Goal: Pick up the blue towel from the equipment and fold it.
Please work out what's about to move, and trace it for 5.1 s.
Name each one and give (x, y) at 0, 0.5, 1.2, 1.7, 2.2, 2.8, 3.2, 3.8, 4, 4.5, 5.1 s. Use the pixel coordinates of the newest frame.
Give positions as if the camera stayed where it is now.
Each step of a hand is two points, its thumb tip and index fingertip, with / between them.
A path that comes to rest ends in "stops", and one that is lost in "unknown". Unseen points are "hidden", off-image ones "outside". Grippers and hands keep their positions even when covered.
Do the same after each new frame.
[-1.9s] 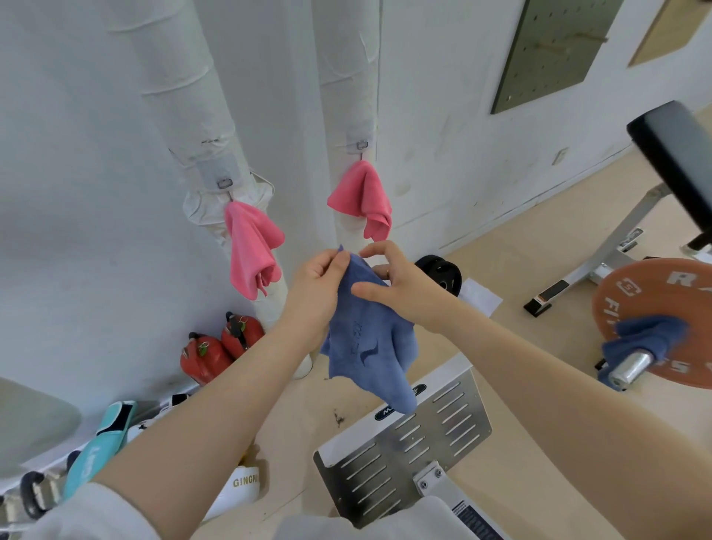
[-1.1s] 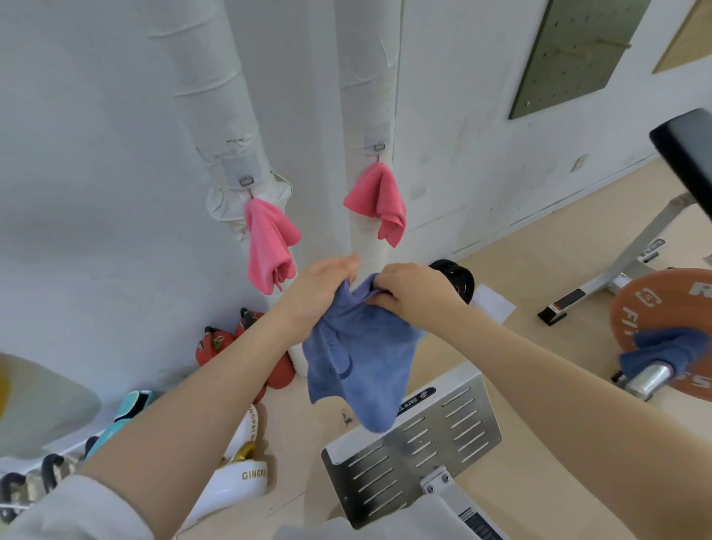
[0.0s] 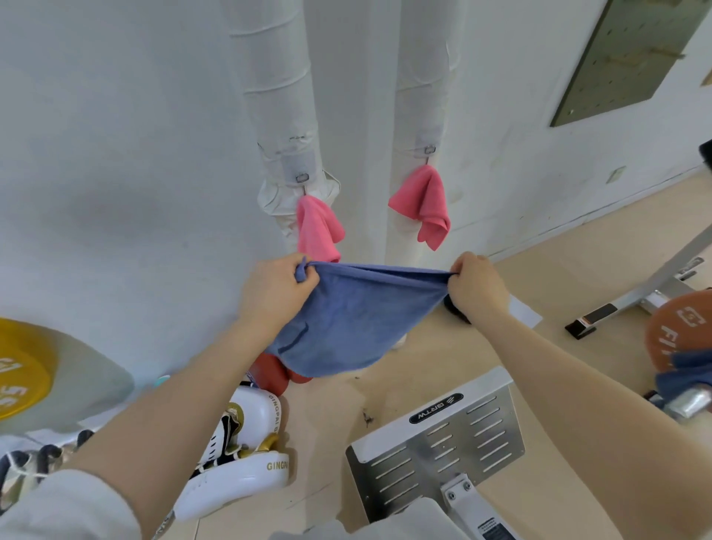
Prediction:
blue towel: (350, 314) (357, 321) (371, 314) (367, 308) (340, 320) (351, 316) (361, 312) (364, 319) (367, 319) (396, 315) (420, 288)
left hand: (305, 263)/(298, 280) (302, 270)/(292, 284) (312, 249)/(312, 271) (294, 260)/(305, 260) (303, 254)/(309, 254) (342, 250)/(359, 246) (355, 251)/(374, 245) (349, 246)/(363, 250) (350, 254)/(362, 256) (349, 265)/(356, 262) (382, 237)/(417, 243)
right hand: (466, 281)/(456, 274) (457, 270)/(444, 260) (450, 252)/(461, 265) (465, 236)/(461, 259) (380, 272)/(379, 270) (348, 256)/(345, 269) (365, 265)/(383, 260) (384, 302)/(408, 299) (397, 289)/(424, 293) (424, 268)/(441, 267) (450, 224)/(427, 233)

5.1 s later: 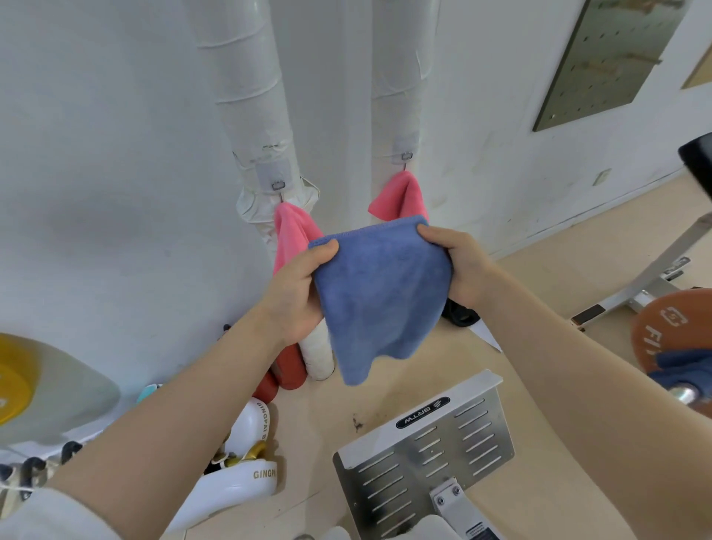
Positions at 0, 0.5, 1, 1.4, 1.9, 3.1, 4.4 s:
blue towel: (382, 294) (373, 309) (446, 325) (416, 311) (422, 314) (418, 268) (428, 273)
left hand: (341, 244)/(372, 250) (313, 203)/(367, 214) (415, 321)/(427, 301) (402, 281)/(409, 273) (385, 275)/(392, 274) (384, 285)/(396, 256) (373, 256)/(369, 247)
right hand: (412, 229)/(393, 239) (401, 303)/(384, 287) (447, 249)/(429, 257) (459, 262)/(441, 278) (451, 277)/(441, 269) (459, 274)/(440, 208) (461, 227)/(451, 212)

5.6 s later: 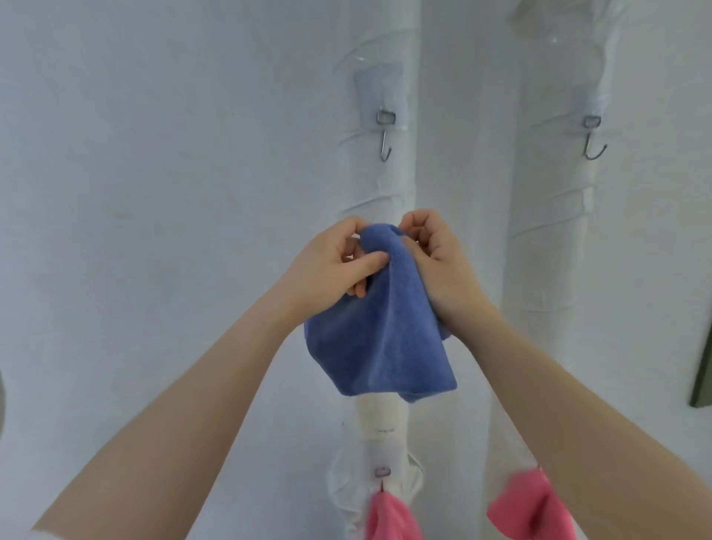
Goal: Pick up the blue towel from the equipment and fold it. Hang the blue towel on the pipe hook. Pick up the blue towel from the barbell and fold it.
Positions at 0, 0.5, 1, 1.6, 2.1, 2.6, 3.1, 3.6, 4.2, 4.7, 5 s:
blue towel: (384, 323) (379, 214) (388, 218) hidden hidden hidden hidden hidden hidden hidden hidden
left hand: (381, 252)/(385, 246) (373, 131)/(370, 145) (376, 249)/(368, 249) outside outside unknown
right hand: (393, 235)/(396, 234) (407, 131)/(401, 129) (412, 209)/(414, 218) outside unknown

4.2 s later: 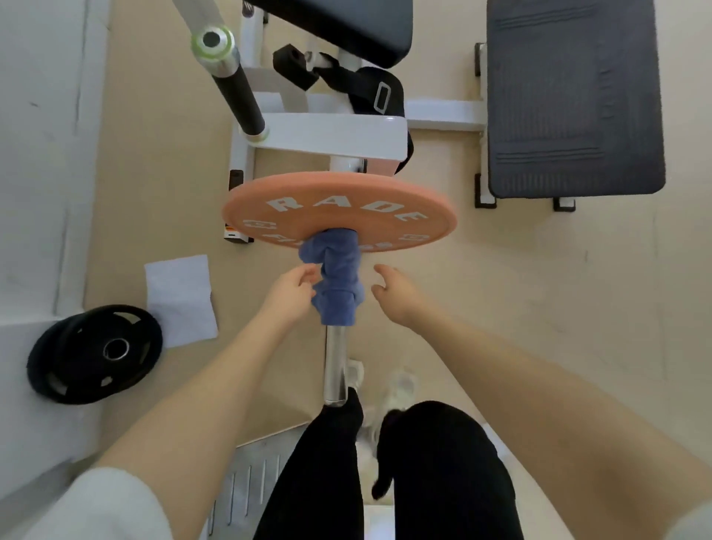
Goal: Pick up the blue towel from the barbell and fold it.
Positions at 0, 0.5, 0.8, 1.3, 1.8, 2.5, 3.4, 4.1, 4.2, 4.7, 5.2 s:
blue towel: (336, 276) (339, 288) (340, 299) (304, 238) (74, 356) (119, 295) (166, 259) (111, 294) (146, 308) outside (1, 515)
left hand: (307, 278)/(324, 269) (331, 249)/(326, 231) (331, 264)/(324, 262) (241, 248)/(219, 267) unknown
right hand: (378, 281)/(377, 271) (344, 251)/(346, 240) (329, 256)/(338, 262) (233, 182)/(234, 192) outside outside outside outside outside unknown

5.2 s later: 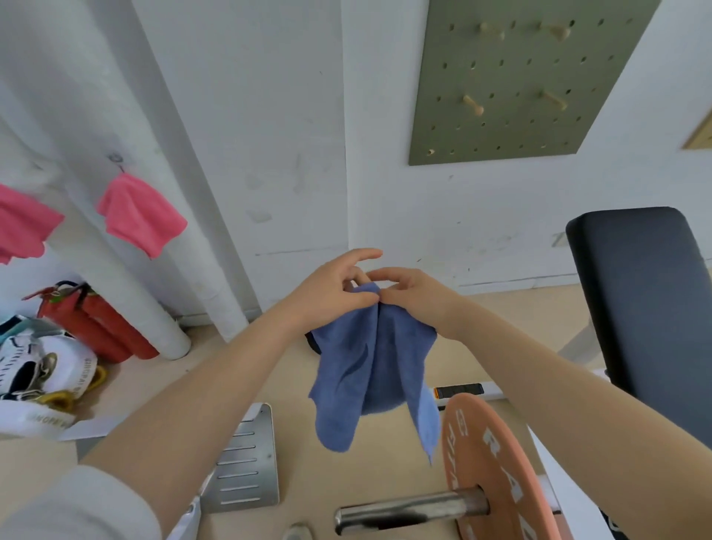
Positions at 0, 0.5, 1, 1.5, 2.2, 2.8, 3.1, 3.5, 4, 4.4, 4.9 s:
blue towel: (373, 362) (362, 325) (383, 336) (448, 381) (513, 414) (500, 413) (494, 404) (432, 386) (376, 354) (333, 363) (253, 344)
left hand: (376, 293)/(384, 252) (334, 271)/(335, 279) (385, 258)/(385, 268) (433, 315)/(456, 321) (469, 342)/(473, 340) (467, 336)/(478, 334) (444, 325)/(468, 321) (393, 288)/(407, 293) (344, 283)/(361, 282) (343, 261)/(333, 286) (289, 255)/(286, 260)
right hand: (373, 292)/(359, 284) (392, 274)/(390, 274) (386, 269)/(381, 239) (440, 324)/(449, 320) (479, 345)/(485, 345) (468, 344)/(478, 354) (451, 324)/(465, 328) (421, 323)/(432, 331) (373, 325)/(395, 337) (364, 294)/(368, 296) (283, 314)/(283, 297)

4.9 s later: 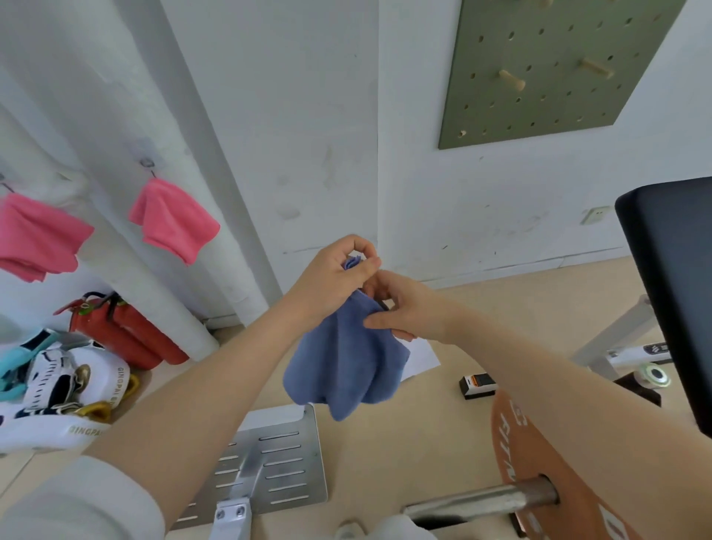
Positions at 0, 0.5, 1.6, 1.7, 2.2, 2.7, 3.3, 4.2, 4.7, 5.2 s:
blue towel: (346, 356) (307, 351) (293, 354) (296, 353) (350, 356) (356, 326) (349, 335) (349, 346) (361, 367) (396, 383)
left hand: (376, 258)/(377, 264) (312, 234)/(321, 237) (335, 350)/(329, 321) (327, 332)/(328, 317) (282, 276)/(297, 273) (298, 278)/(308, 277) (292, 288)/(296, 289) (366, 276)/(363, 273) (371, 287)/(384, 289) (401, 305)/(415, 297)
right hand: (370, 321)/(367, 303) (306, 307)/(311, 308) (357, 311)/(364, 316) (362, 307)/(367, 313) (381, 309)/(405, 314) (442, 302)/(429, 313) (416, 276)/(423, 284) (367, 300)/(344, 286) (378, 282)/(383, 291) (388, 299)/(421, 296)

